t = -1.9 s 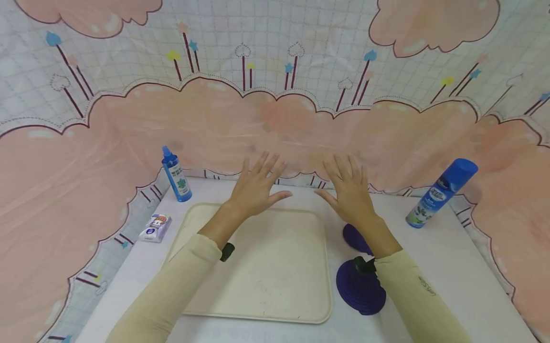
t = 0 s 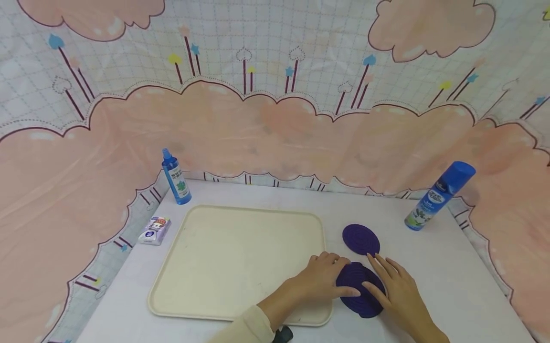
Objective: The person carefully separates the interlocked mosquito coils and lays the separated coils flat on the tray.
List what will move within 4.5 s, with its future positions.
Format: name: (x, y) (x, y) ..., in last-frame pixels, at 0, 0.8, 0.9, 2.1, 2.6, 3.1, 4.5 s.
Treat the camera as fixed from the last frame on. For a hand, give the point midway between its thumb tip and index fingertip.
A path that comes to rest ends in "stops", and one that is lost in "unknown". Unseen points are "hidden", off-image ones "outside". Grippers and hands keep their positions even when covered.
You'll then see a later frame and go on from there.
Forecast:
purple spiral mosquito coil: (360, 289) (361, 289) (361, 289) (364, 288) (364, 288) (362, 284) (305, 188)
purple spiral mosquito coil: (360, 289) (361, 289) (361, 289) (364, 288) (364, 288) (362, 284) (305, 188)
left hand: (349, 275) (342, 289) (342, 290) (342, 290) (343, 289) (340, 283) (284, 195)
right hand: (359, 267) (356, 285) (355, 287) (361, 287) (363, 287) (364, 281) (319, 195)

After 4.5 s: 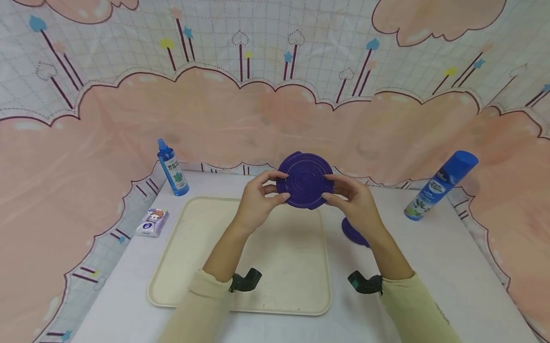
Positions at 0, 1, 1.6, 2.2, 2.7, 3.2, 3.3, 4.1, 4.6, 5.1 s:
purple spiral mosquito coil: (305, 180) (287, 194) (288, 196) (289, 198) stops
purple spiral mosquito coil: (305, 180) (287, 194) (288, 196) (290, 198) (290, 198) (291, 201) stops
left hand: (283, 188) (262, 197) (263, 200) (263, 199) (263, 201) (264, 202) (264, 203) (262, 199) stops
right hand: (319, 187) (300, 197) (304, 195) (305, 198) (304, 197) (301, 205) stops

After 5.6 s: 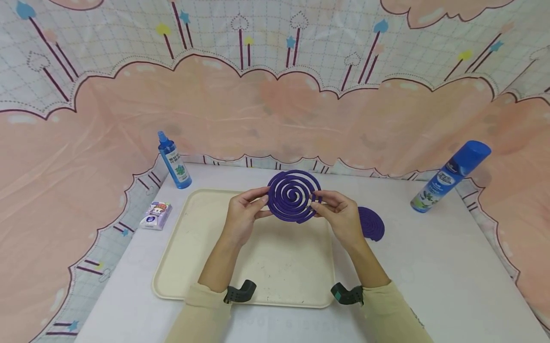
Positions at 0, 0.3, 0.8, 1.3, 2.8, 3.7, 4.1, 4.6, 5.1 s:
purple spiral mosquito coil: (290, 196) (289, 195) (287, 193) (286, 197) (222, 195) (228, 212) stops
purple spiral mosquito coil: (297, 196) (295, 197) (290, 203) (291, 202) (309, 193) (291, 214) (288, 212) (285, 211) (284, 214)
left hand: (263, 194) (262, 193) (263, 195) (262, 199) (203, 198) (209, 213) (211, 214) (211, 209) (213, 208)
right hand: (308, 199) (308, 203) (306, 212) (304, 208) (316, 198) (296, 216) (295, 215) stops

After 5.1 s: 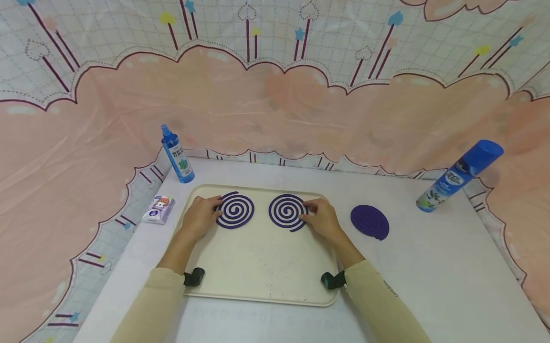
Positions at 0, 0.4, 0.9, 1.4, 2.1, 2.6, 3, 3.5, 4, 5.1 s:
left hand: (216, 204) (217, 206) (217, 205) (224, 199) (296, 194) (337, 204) (354, 212) (357, 217) (357, 221) (355, 221)
right hand: (296, 210) (297, 210) (296, 210) (303, 206) (332, 201) (368, 204) (380, 214) (376, 223) (375, 228) (381, 221)

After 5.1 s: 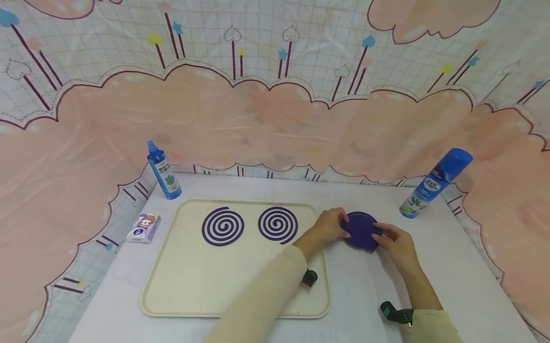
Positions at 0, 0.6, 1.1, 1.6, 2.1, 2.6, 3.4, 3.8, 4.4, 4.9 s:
purple spiral mosquito coil: (360, 232) (349, 213) (329, 191) (298, 186) (275, 200) (274, 210) (278, 211) (277, 215) (277, 216) (278, 220)
purple spiral mosquito coil: (360, 232) (349, 213) (329, 191) (298, 186) (275, 200) (274, 210) (279, 211) (279, 215) (279, 216) (281, 220)
left hand: (342, 229) (330, 213) (310, 193) (278, 191) (256, 206) (252, 215) (255, 218) (255, 218) (255, 219) (252, 214)
right hand: (367, 228) (357, 210) (339, 187) (310, 182) (288, 199) (286, 208) (290, 209) (290, 211) stops

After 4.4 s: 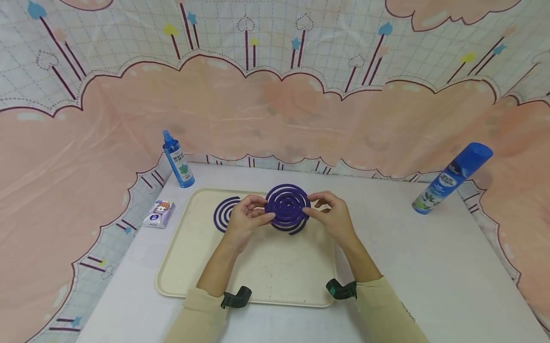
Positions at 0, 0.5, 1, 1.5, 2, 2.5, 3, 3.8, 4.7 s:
purple spiral mosquito coil: (286, 206) (287, 209) (288, 212) (288, 212) (283, 204) (263, 197) (235, 207) (224, 255) (223, 258)
purple spiral mosquito coil: (288, 206) (290, 209) (290, 212) (291, 210) (302, 198) (321, 190) (324, 204) (299, 254) (291, 262)
left hand: (265, 210) (262, 205) (265, 212) (267, 212) (260, 208) (241, 203) (216, 212) (205, 257) (205, 263)
right hand: (299, 204) (300, 206) (297, 212) (297, 213) (310, 199) (325, 196) (329, 208) (304, 256) (295, 263)

